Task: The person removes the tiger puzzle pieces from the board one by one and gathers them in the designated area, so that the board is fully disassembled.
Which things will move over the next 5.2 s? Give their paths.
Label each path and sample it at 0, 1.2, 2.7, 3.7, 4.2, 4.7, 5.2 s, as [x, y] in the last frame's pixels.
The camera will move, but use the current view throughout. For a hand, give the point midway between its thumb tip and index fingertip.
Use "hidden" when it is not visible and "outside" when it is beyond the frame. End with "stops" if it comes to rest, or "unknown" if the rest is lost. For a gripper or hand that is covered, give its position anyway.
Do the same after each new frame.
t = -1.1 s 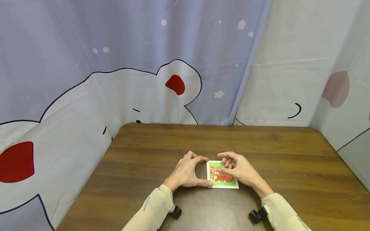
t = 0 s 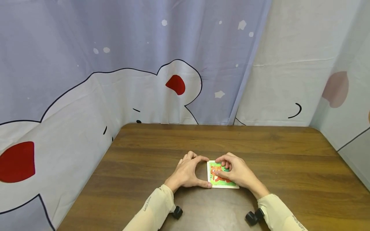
green and orange corner puzzle piece: [214, 166] [214, 166] [216, 162] [273, 144] [290, 152] [293, 159] [293, 163]
right hand: [213, 167] [213, 165] [216, 161] [273, 145] [291, 152] [293, 159] [293, 162]

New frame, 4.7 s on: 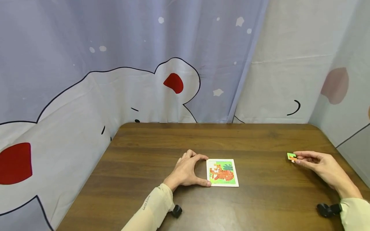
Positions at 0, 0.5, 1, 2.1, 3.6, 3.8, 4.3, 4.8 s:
right hand: [292, 156] [292, 160] [291, 160] [296, 152] [233, 145] [224, 153] [215, 165] [215, 169]

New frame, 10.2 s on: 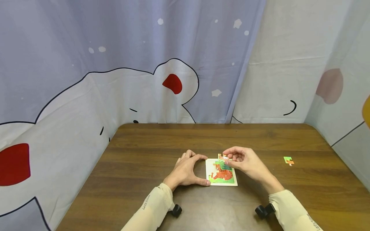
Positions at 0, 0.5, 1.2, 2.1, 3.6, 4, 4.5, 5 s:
orange and white edge puzzle piece: [223, 157] [242, 148] [271, 147] [296, 164] [295, 175] stops
right hand: [222, 158] [240, 149] [270, 148] [296, 163] [292, 172] [292, 172] [298, 163] [296, 158]

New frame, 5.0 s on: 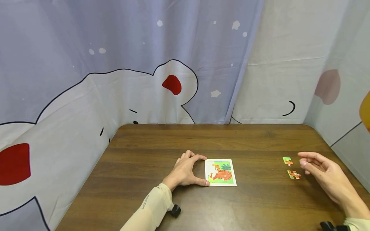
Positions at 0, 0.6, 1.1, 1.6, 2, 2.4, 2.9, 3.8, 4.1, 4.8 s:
right hand: [295, 158] [277, 143] [251, 141] [237, 147] [224, 155] [217, 161] [213, 170] [210, 177] stops

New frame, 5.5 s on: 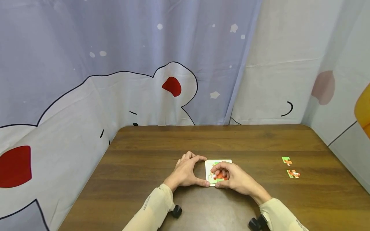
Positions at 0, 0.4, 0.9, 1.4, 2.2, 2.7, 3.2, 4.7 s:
light green corner puzzle piece with tiger paw: [213, 179] [214, 179] [214, 178] [217, 171] [265, 149] [299, 150] [306, 162] [299, 188]
right hand: [211, 178] [211, 178] [212, 176] [215, 170] [263, 149] [296, 150] [304, 161] [296, 185]

